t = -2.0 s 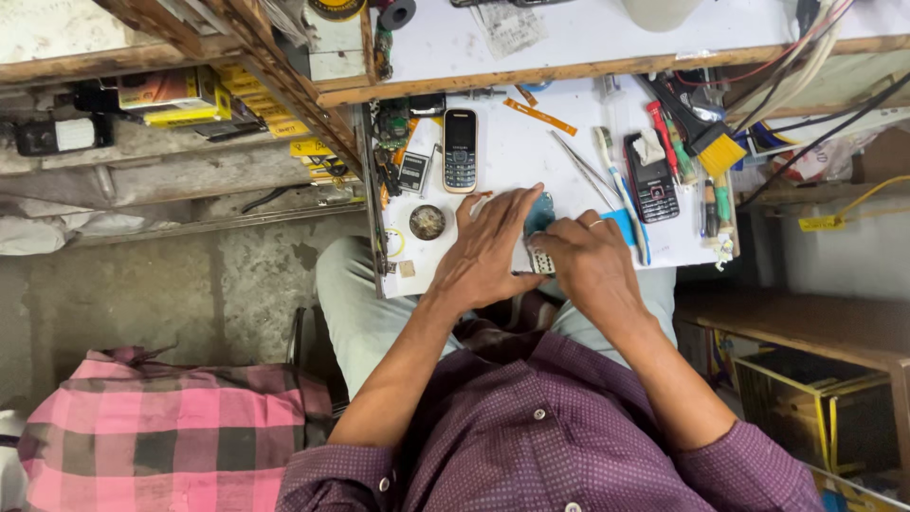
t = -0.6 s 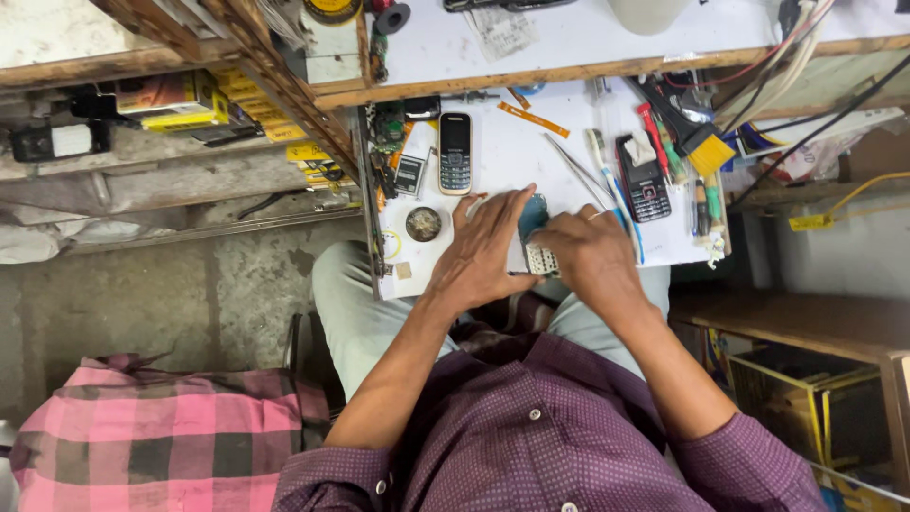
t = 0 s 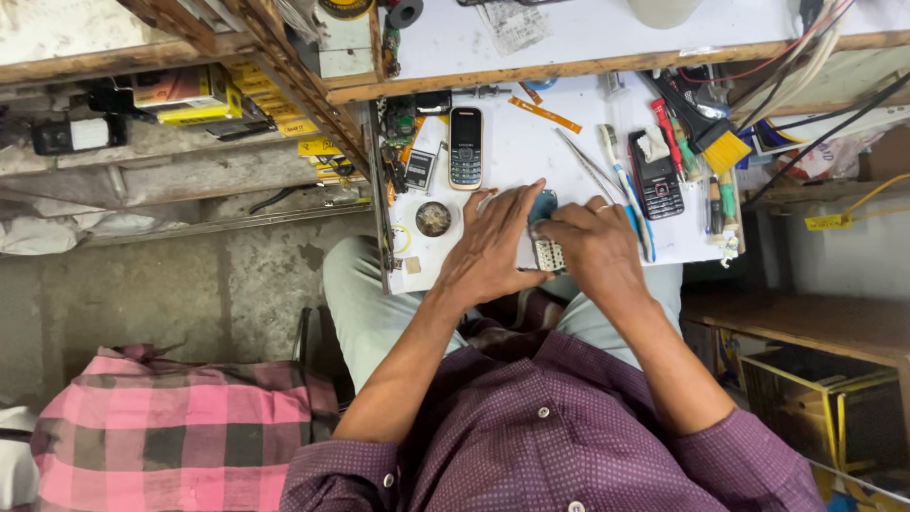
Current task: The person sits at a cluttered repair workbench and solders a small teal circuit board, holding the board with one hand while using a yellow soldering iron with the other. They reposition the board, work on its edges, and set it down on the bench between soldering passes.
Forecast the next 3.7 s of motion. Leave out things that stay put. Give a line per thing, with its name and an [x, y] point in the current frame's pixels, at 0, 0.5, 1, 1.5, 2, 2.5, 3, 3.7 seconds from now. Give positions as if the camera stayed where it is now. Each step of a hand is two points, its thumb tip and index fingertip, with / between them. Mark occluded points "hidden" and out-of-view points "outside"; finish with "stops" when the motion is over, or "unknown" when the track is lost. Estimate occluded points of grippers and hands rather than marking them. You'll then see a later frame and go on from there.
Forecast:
left hand: [548, 282]/[536, 180] [547, 282]/[534, 180] [548, 281]/[535, 180] [547, 282]/[534, 182] [546, 281]/[536, 183] [544, 281]/[536, 186] [543, 287]/[544, 197] [543, 287]/[547, 200]
right hand: [568, 244]/[543, 229] [579, 239]/[558, 230] [573, 235]/[558, 224] [577, 239]/[561, 230] [559, 245]/[539, 231] [577, 248]/[553, 235] [611, 205]/[613, 192] [561, 232]/[569, 214]

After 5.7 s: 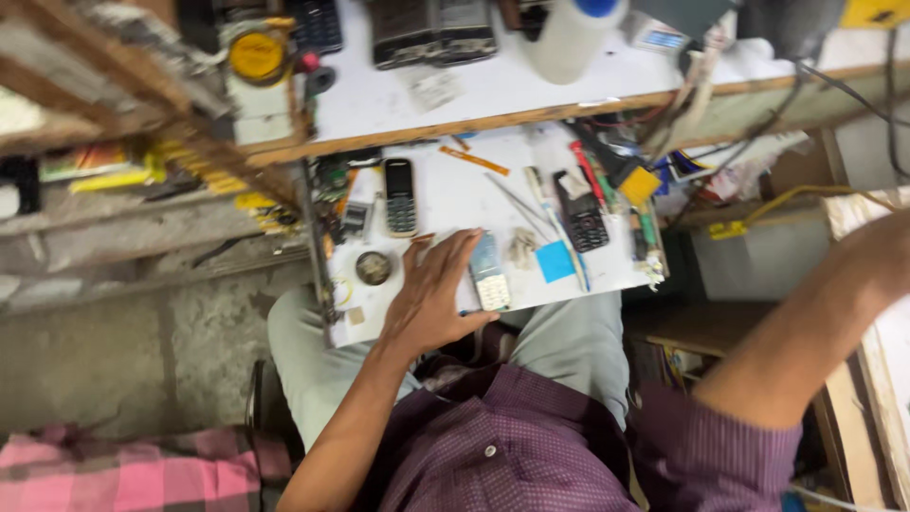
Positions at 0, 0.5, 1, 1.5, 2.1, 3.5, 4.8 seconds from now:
yellow soldering iron: hidden [732, 270] [648, 279] [639, 285] stops

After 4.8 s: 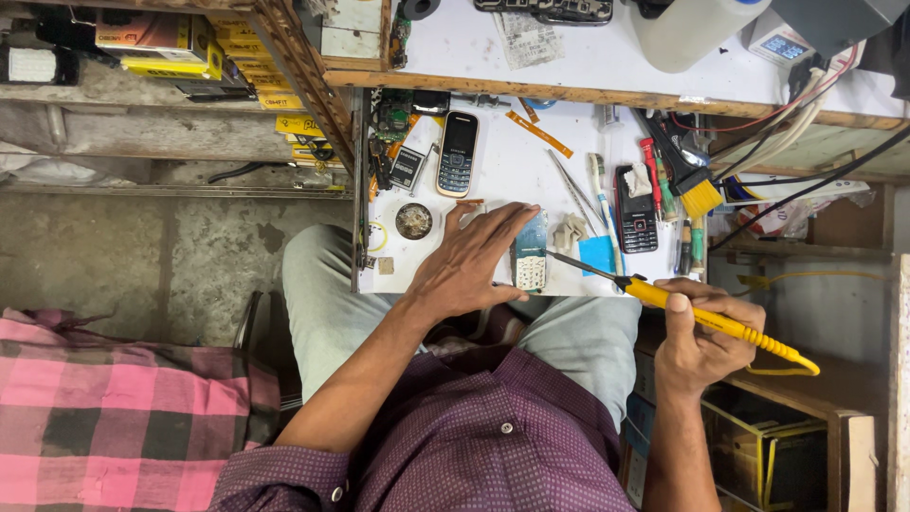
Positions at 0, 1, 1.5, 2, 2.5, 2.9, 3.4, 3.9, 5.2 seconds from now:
yellow soldering iron: [674, 302] [727, 282] [723, 284] [722, 284] [720, 283] [719, 285] [643, 326] stops
left hand: [522, 305]/[530, 205] [517, 292]/[520, 198] [513, 292]/[504, 191] [516, 298]/[500, 189] [518, 301]/[501, 191] [518, 301]/[504, 194] [513, 294]/[518, 203] stops
right hand: [675, 292]/[702, 304] [739, 291]/[766, 299] [726, 291]/[754, 301] [726, 289]/[757, 299] [726, 289]/[755, 301] [719, 289]/[750, 303] [626, 311]/[651, 314] [616, 310]/[641, 313] [616, 306]/[640, 309]

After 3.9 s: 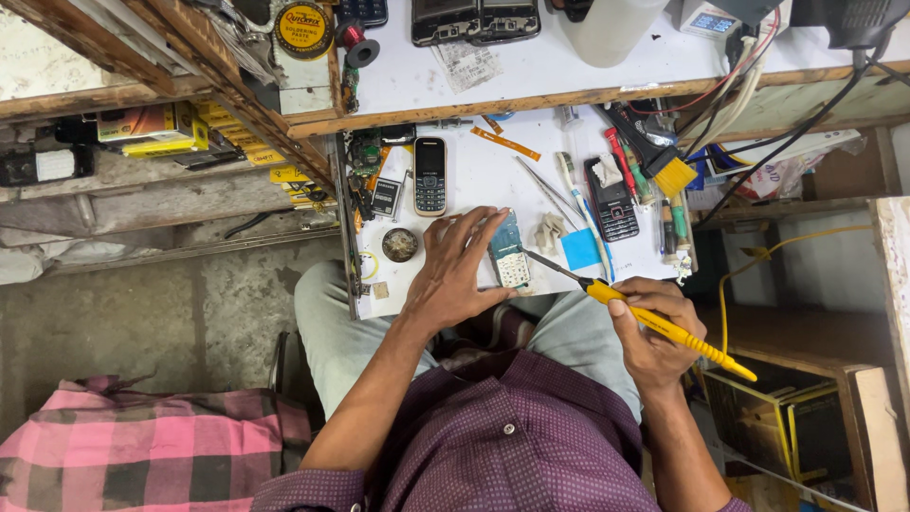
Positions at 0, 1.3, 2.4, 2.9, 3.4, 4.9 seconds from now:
yellow soldering iron: [636, 310] [635, 308] [642, 310] [678, 300] [688, 298] [650, 309]
right hand: [612, 300]/[636, 299] [611, 296]/[635, 295] [622, 296]/[646, 298] [677, 292]/[703, 301] [690, 289]/[715, 298] [636, 297]/[662, 301]

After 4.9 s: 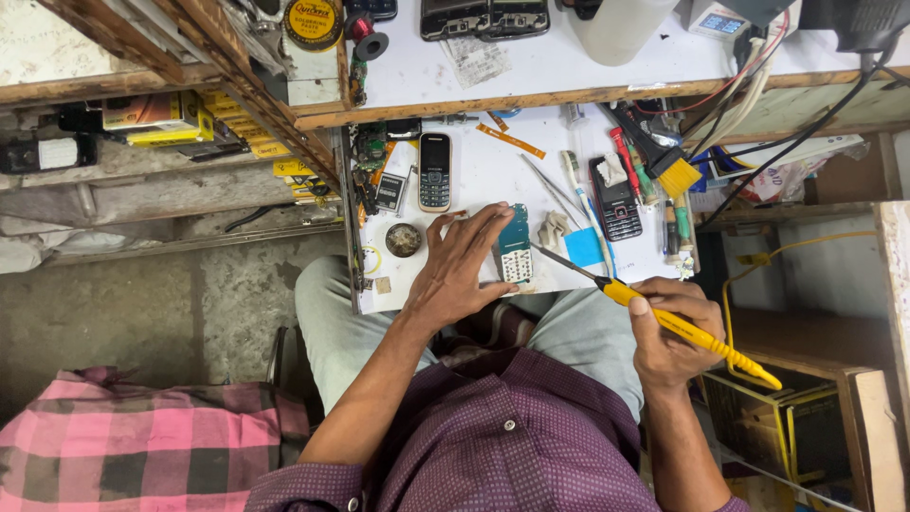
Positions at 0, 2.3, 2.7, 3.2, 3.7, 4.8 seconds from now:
small crumpled grey cloth: [553, 228] [553, 228] [553, 233] [526, 234] hidden [529, 273]
right hand: [638, 297]/[663, 301] [825, 91]/[858, 74] [553, 238]/[559, 218] [534, 237]/[526, 226] [548, 247]/[526, 240] [530, 249]/[522, 244]

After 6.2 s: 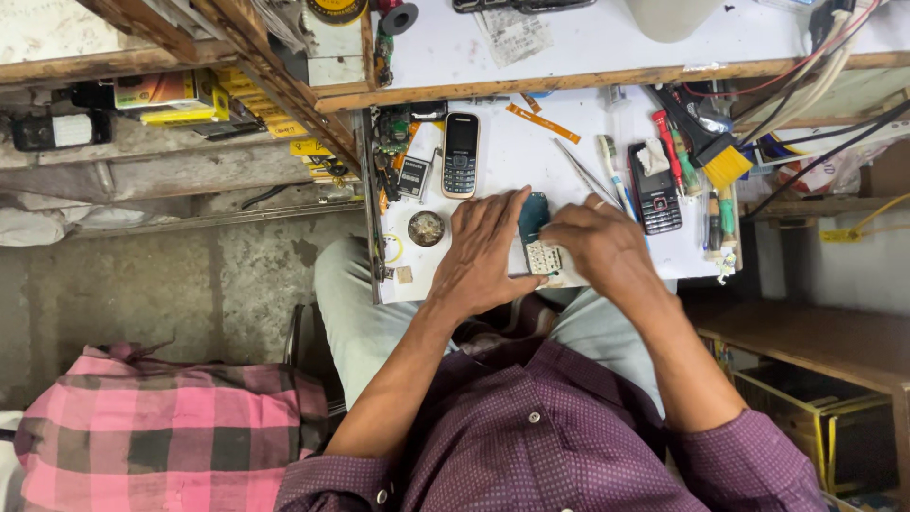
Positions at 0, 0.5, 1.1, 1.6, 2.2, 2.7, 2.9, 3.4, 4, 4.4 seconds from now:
teal circuit board with white keypad: [539, 235] [539, 235] [536, 236] [538, 235] [538, 235] [539, 234] [539, 231] [546, 212] stops
small crumpled grey cloth: hidden hidden hidden [566, 259] [565, 260] [571, 257] [586, 218] hidden hidden hidden
left hand: [542, 283]/[522, 187] [543, 284]/[522, 187] [541, 282]/[522, 187] [540, 283]/[524, 187] [541, 284]/[524, 187] [541, 282]/[523, 185] [539, 282]/[524, 185] [543, 269]/[534, 170] [536, 263]/[535, 169] [531, 263]/[513, 173]
right hand: [570, 240]/[547, 235] [557, 239]/[540, 236] [559, 237]/[537, 231] [568, 234]/[557, 229] [557, 238]/[546, 232] [565, 233]/[555, 222] [598, 215]/[596, 197] [558, 218]/[554, 200] stops

